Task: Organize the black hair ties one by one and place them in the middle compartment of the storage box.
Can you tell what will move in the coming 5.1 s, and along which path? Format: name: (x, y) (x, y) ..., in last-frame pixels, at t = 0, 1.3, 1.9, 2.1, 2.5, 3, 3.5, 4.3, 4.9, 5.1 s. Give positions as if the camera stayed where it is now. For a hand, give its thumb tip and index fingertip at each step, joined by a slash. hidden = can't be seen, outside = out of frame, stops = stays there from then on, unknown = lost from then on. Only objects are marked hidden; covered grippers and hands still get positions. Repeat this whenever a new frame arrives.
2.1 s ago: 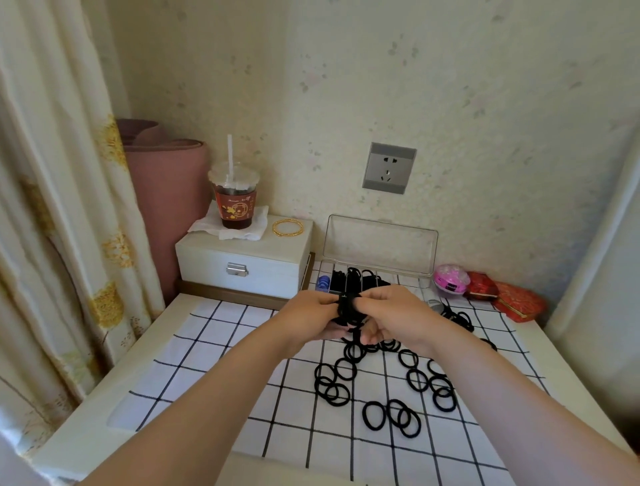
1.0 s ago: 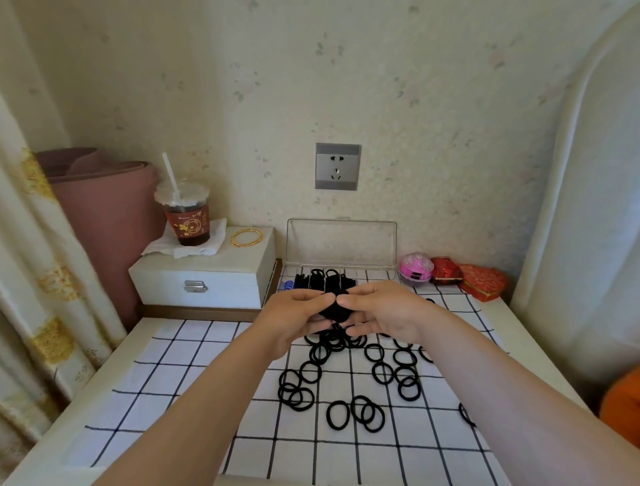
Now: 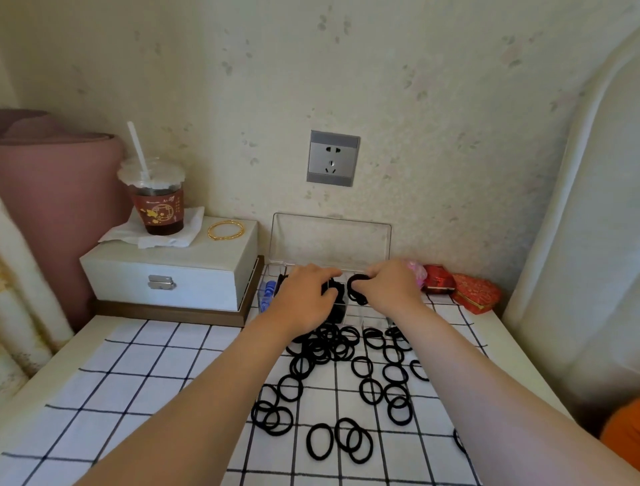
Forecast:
left hand: (333, 286)/(339, 265) (353, 312)/(356, 278) (411, 367)/(409, 338) (394, 356)/(394, 342) (378, 371)/(382, 351) (384, 455)/(372, 345) (377, 461)/(355, 353) (321, 324)/(311, 313) (309, 319)/(303, 329) (302, 310)/(298, 323)
right hand: (354, 283)/(359, 291) (385, 292)/(363, 281) (404, 339)/(398, 295) (396, 343)/(392, 305) (384, 364)/(383, 358) (385, 375)/(392, 354) (359, 383)/(373, 339) (335, 344)/(329, 347) (338, 355)/(345, 362) (333, 339)/(344, 348)

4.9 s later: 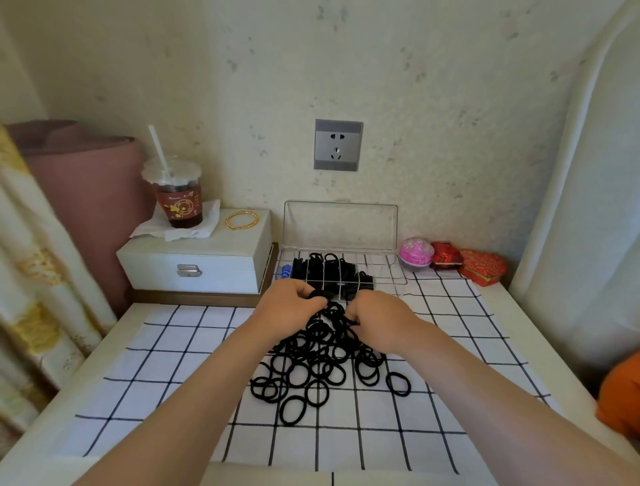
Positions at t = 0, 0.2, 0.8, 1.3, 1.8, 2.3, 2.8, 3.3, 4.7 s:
bunch of black hair ties: hidden hidden (338, 292) (337, 303) (312, 297) (328, 305) (343, 308) (327, 312) (350, 306)
left hand: (323, 296)/(319, 305) (317, 288)/(314, 301) (344, 294)/(342, 297) (339, 300)/(346, 295) (316, 289)/(317, 285) (333, 299)/(334, 296) (349, 304)/(353, 303) (329, 308)/(333, 302) (351, 297)/(361, 299)
right hand: (352, 327)/(359, 333) (346, 313)/(357, 321) (337, 288)/(331, 294) (339, 297)/(333, 302) (358, 341)/(323, 337) (346, 301)/(338, 300) (343, 301)/(338, 304) (362, 365)/(357, 348) (355, 300)/(358, 313)

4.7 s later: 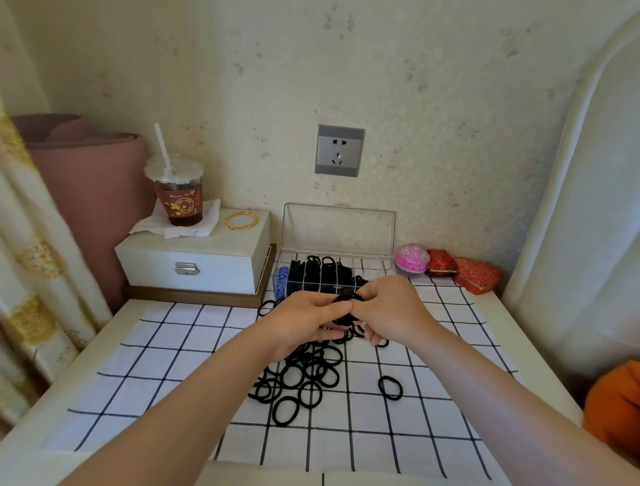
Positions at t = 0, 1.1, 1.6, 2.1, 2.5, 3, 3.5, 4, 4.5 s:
bunch of black hair ties: (346, 310) (350, 304) (370, 254) (361, 264) (361, 267) (359, 276) (359, 277) hidden hidden
left hand: (348, 300)/(357, 303) (344, 298)/(346, 291) (338, 262)/(344, 252) (348, 267)/(353, 248) (353, 270)/(357, 252) (353, 271)/(353, 251) (355, 271)/(354, 252) (345, 317)/(354, 295) (294, 351)/(315, 352)
right hand: (351, 303)/(354, 317) (343, 296)/(343, 300) (364, 250)/(368, 251) (360, 262)/(368, 269) (362, 266)/(361, 265) (364, 278)/(362, 285) (365, 280)/(363, 287) (371, 329)/(358, 332) (380, 382)/(374, 377)

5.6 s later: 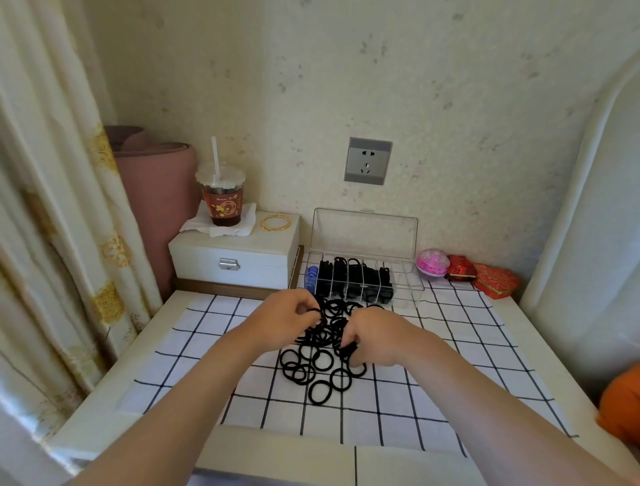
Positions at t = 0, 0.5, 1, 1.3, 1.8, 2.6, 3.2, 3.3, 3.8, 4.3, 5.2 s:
bunch of black hair ties: (346, 349) (356, 323) (338, 346) (336, 344) (339, 318) (343, 303) (350, 296) (352, 294) (405, 264) (396, 280) hidden
left hand: (321, 313)/(321, 317) (322, 355)/(316, 346) (297, 320)/(301, 312) (299, 312)/(300, 302) (305, 303)/(311, 298) (339, 306)/(348, 296) (346, 295)/(340, 282) (350, 290)/(346, 280) (370, 262)/(376, 252) (390, 281)/(393, 260) (396, 294)/(399, 266)
right hand: (351, 364)/(340, 350) (356, 322)/(353, 325) (335, 338)/(315, 328) (333, 341)/(323, 330) (338, 317)/(334, 320) (341, 301)/(339, 299) (347, 290)/(346, 296) (350, 287)/(348, 292) (403, 259)/(404, 261) (399, 278)/(403, 284) (411, 283)/(397, 272)

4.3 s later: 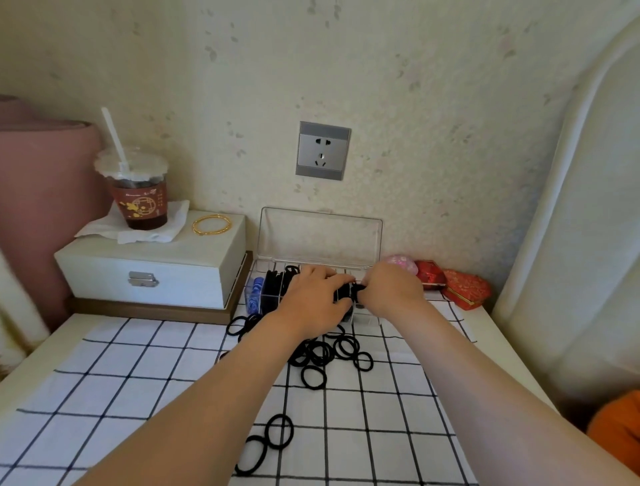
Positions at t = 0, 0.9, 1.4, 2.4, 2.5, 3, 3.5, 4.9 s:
bunch of black hair ties: hidden hidden hidden (259, 452) (251, 428) (259, 362) (271, 373) (318, 372)
left hand: (349, 295)/(353, 270) (356, 312)/(360, 277) (271, 355)/(283, 354) (217, 396)/(217, 398) (218, 392)/(220, 393) (216, 369)/(224, 362) (231, 366)/(241, 365) (284, 347)/(290, 347)
right hand: (360, 291)/(365, 297) (374, 298)/(358, 284) (295, 373)/(284, 369) (250, 439)/(248, 438) (254, 416)/(247, 416) (259, 356)/(251, 355) (272, 369)/(273, 370) (324, 370)/(321, 369)

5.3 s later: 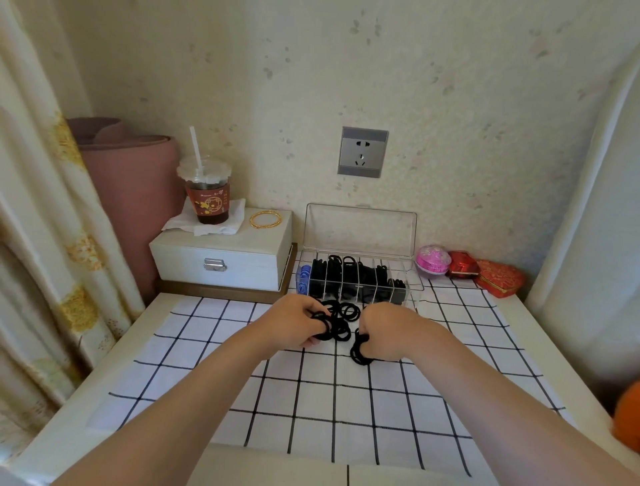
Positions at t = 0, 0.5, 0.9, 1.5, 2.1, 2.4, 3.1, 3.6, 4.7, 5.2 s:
bunch of black hair ties: (361, 349) (340, 315) (342, 321) (340, 323) (347, 309) (356, 302) (413, 257) (396, 268) (393, 273) (394, 276)
left hand: (329, 323)/(333, 314) (333, 318)/(338, 317) (344, 328)/(355, 326) (342, 312)/(355, 311) (340, 300)/(350, 297) (348, 296)/(350, 285) (380, 262)/(385, 257) (385, 263)/(388, 248) (394, 279)/(398, 257) (393, 279)/(392, 254)
right hand: (370, 342)/(382, 341) (347, 313)/(336, 316) (347, 320)/(341, 322) (341, 319)/(341, 317) (346, 304)/(343, 301) (352, 299)/(346, 297) (407, 254)/(410, 254) (395, 259)/(396, 265) (402, 276)/(401, 282) (404, 282)/(395, 285)

